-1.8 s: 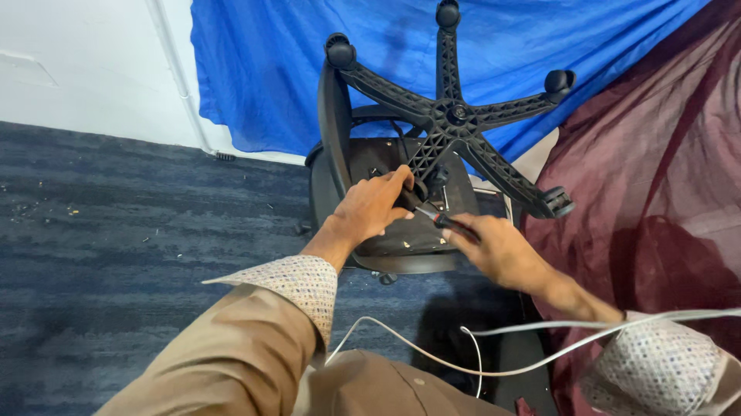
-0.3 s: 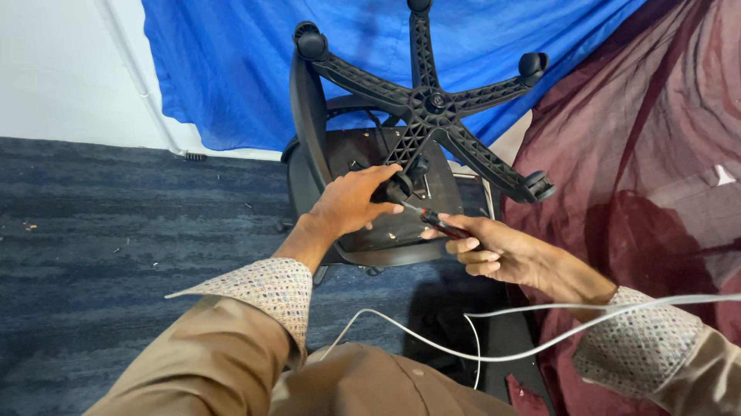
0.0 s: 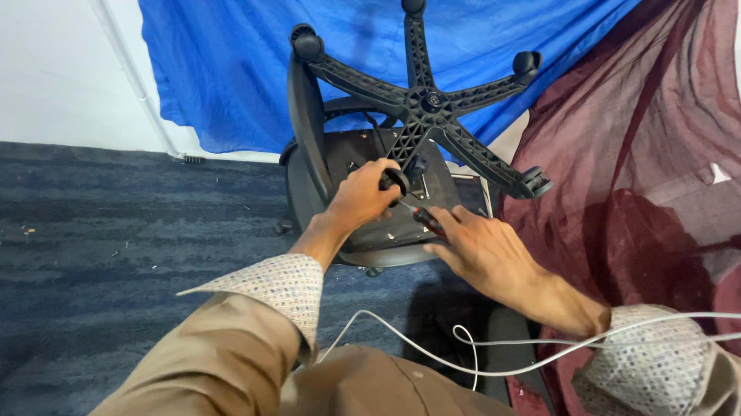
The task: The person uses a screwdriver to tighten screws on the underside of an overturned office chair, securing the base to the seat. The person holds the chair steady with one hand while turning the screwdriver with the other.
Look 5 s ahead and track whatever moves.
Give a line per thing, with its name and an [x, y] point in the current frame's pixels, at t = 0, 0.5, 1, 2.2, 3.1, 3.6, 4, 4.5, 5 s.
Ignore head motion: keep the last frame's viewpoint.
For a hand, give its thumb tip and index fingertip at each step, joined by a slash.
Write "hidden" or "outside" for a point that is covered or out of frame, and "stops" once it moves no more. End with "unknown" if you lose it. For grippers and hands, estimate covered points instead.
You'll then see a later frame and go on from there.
right hand: [433, 250]/[436, 212] [430, 226]/[426, 235] [436, 218]/[425, 234] [424, 245]/[434, 213] [479, 411]/[474, 388] [486, 412]/[487, 398] [484, 388]/[486, 376] [463, 203]/[443, 204] [423, 226]/[426, 232]

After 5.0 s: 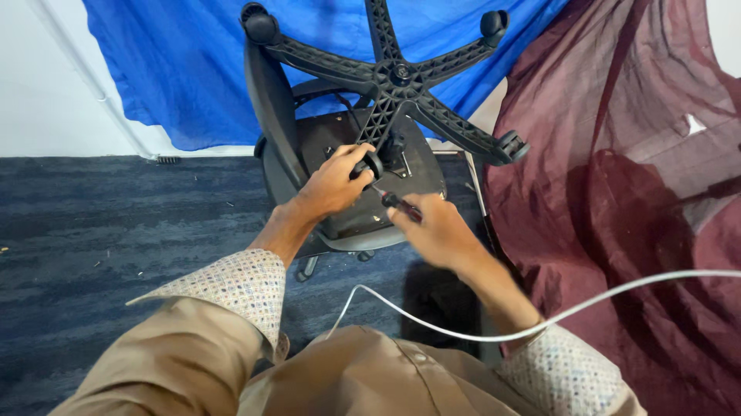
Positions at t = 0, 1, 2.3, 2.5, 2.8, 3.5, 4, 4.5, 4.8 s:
right hand: [392, 208]/[397, 214] [396, 204]/[394, 214] [401, 193]/[396, 203] [400, 222]/[402, 188] [412, 188]/[404, 202] [409, 198]/[397, 214] [401, 219]/[406, 201] [399, 207]/[401, 187] [394, 202]/[396, 204]

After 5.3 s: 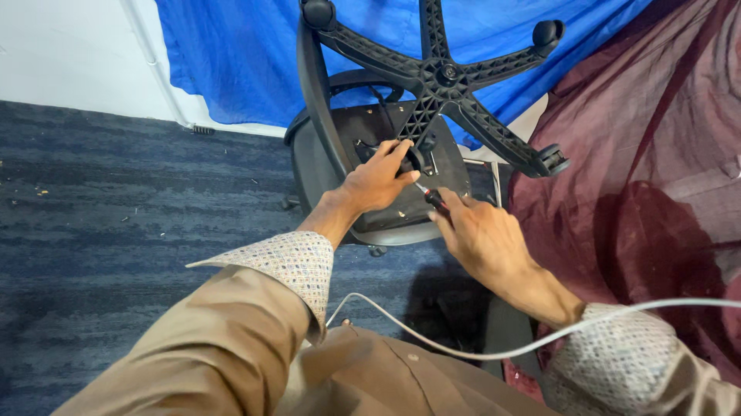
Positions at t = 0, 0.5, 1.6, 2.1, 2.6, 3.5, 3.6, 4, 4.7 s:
red and black screwdriver: [434, 199] [435, 197] [429, 199] [431, 195] [474, 200] [488, 150] [460, 149] [449, 155] [428, 142]
left hand: [414, 176]/[407, 142] [408, 164]/[404, 140] [409, 167]/[405, 137] [406, 148]/[408, 130] [406, 163]/[400, 143] [405, 168]/[390, 152] [408, 170]/[392, 144] [400, 171]/[390, 144] [407, 175]/[405, 139]
right hand: [435, 220]/[442, 194] [433, 204]/[445, 195] [433, 194]/[418, 209] [425, 203]/[428, 206] [479, 217]/[480, 207] [480, 179]/[480, 163] [442, 164]/[451, 170] [428, 189]/[437, 171] [419, 153]/[417, 175]

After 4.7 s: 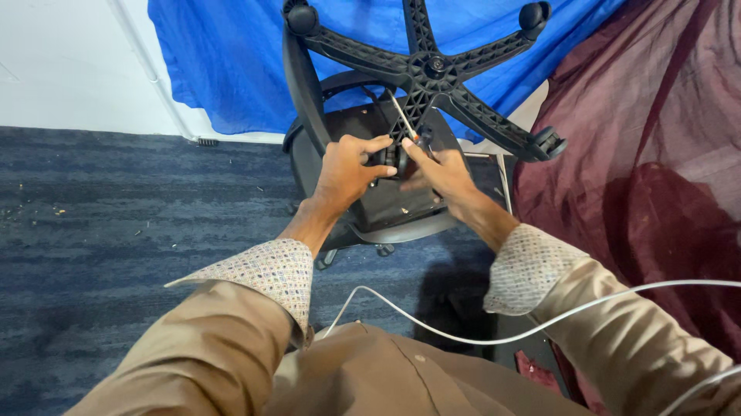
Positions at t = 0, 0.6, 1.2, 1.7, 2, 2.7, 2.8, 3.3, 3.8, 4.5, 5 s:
red and black screwdriver: [415, 136] [450, 118] [425, 127] [419, 134] [452, 143] [462, 171] [461, 167] [454, 171] [448, 183] [446, 190] [443, 188]
left hand: [395, 171]/[391, 135] [392, 178]/[391, 145] [392, 176]/[391, 142] [394, 179]/[392, 143] [400, 173]/[393, 146] [405, 175]/[399, 141] [405, 184]/[404, 145] [398, 189]/[406, 149] [393, 194]/[406, 154] stops
right hand: [406, 148]/[406, 170] [426, 139]/[452, 152] [412, 165]/[446, 162] [411, 161]/[441, 166] [454, 155]/[461, 175] [470, 184]/[471, 175] [467, 177]/[468, 179] [455, 183]/[452, 161] [451, 173]/[445, 194] [449, 190]/[440, 207] [442, 196]/[441, 179]

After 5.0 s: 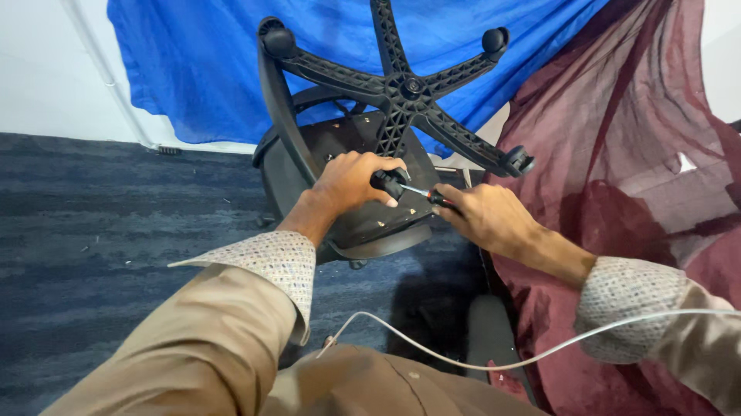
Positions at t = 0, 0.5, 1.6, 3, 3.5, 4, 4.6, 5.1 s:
right hand: [437, 206]/[435, 190] [439, 209]/[430, 210] [446, 190]/[427, 208] [452, 199]/[442, 225] [447, 203]/[444, 226] [443, 205]/[443, 193] [438, 214]/[435, 192] [457, 198]/[446, 211]

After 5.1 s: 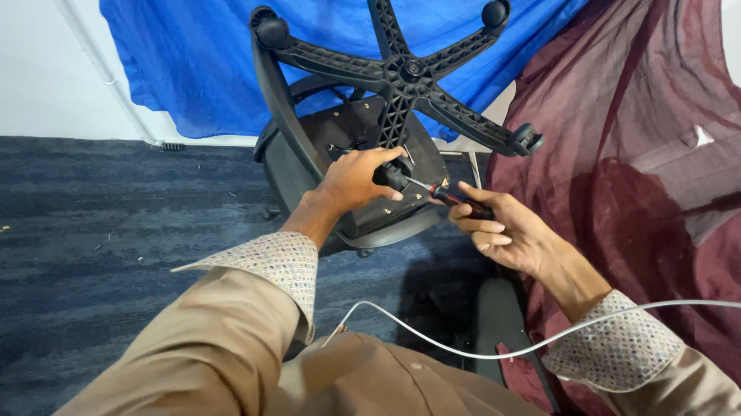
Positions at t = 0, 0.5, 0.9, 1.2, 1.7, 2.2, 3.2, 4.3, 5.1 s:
red and black screwdriver: [446, 196] [439, 194] [440, 199] [440, 201] [441, 195] [442, 193] [433, 181] stops
left hand: [399, 199]/[403, 151] [397, 200]/[404, 154] [394, 204]/[403, 159] [394, 207]/[402, 162] [394, 202]/[401, 154] [396, 200]/[401, 152] [401, 190]/[391, 143] [399, 182]/[390, 139] [393, 188]/[389, 141]
right hand: [464, 187]/[452, 201] [454, 191]/[444, 195] [447, 207]/[437, 208] [457, 193]/[448, 209] [450, 199]/[452, 182] [450, 202]/[434, 203] [436, 196]/[436, 175] [443, 172]/[436, 191] [437, 176]/[427, 196]

